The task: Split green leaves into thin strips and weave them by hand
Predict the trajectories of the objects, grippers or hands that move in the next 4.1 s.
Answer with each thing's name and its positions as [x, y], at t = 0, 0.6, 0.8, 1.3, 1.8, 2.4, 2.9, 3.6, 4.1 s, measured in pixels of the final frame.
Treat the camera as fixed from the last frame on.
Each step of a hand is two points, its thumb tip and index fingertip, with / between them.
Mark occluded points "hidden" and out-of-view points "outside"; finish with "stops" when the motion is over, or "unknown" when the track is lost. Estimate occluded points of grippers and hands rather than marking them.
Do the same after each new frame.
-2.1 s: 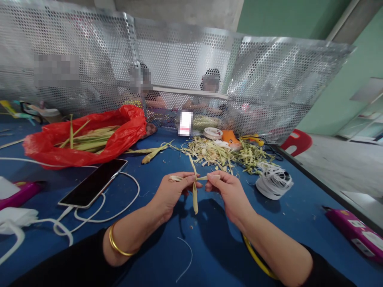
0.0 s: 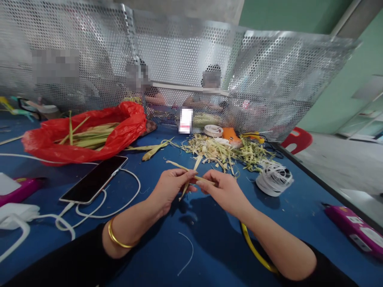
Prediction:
woven pale green leaf strips: [192, 175] [208, 201] [206, 197] [199, 177] [196, 175] [200, 177] [203, 177] [192, 172] [199, 177]
left hand: [200, 172]/[199, 177] [215, 202]/[213, 211] [210, 192]/[207, 202] [203, 182]/[209, 177] [200, 173]/[202, 174] [204, 178]/[204, 178] [208, 179]/[207, 177] [196, 171]/[193, 167] [206, 182]/[205, 178]
right hand: [201, 178]/[205, 187] [201, 181]/[203, 184] [207, 177]/[207, 182] [205, 180]/[203, 183] [199, 188]/[192, 188] [203, 181]/[203, 184] [205, 178]/[209, 184] [205, 184]/[194, 181] [206, 178]/[203, 181]

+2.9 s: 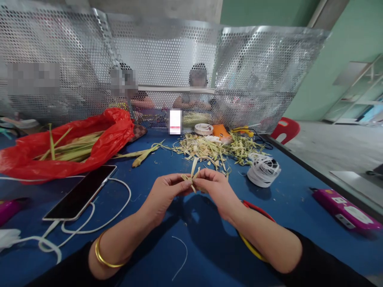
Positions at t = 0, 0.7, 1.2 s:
woven pale green leaf strips: [191, 179] [181, 174] [187, 179]
left hand: [195, 180]/[196, 178] [184, 173]/[182, 169] [194, 183]/[194, 179]
right hand: [193, 179]/[197, 184] [194, 185]/[183, 183] [193, 179]/[191, 182]

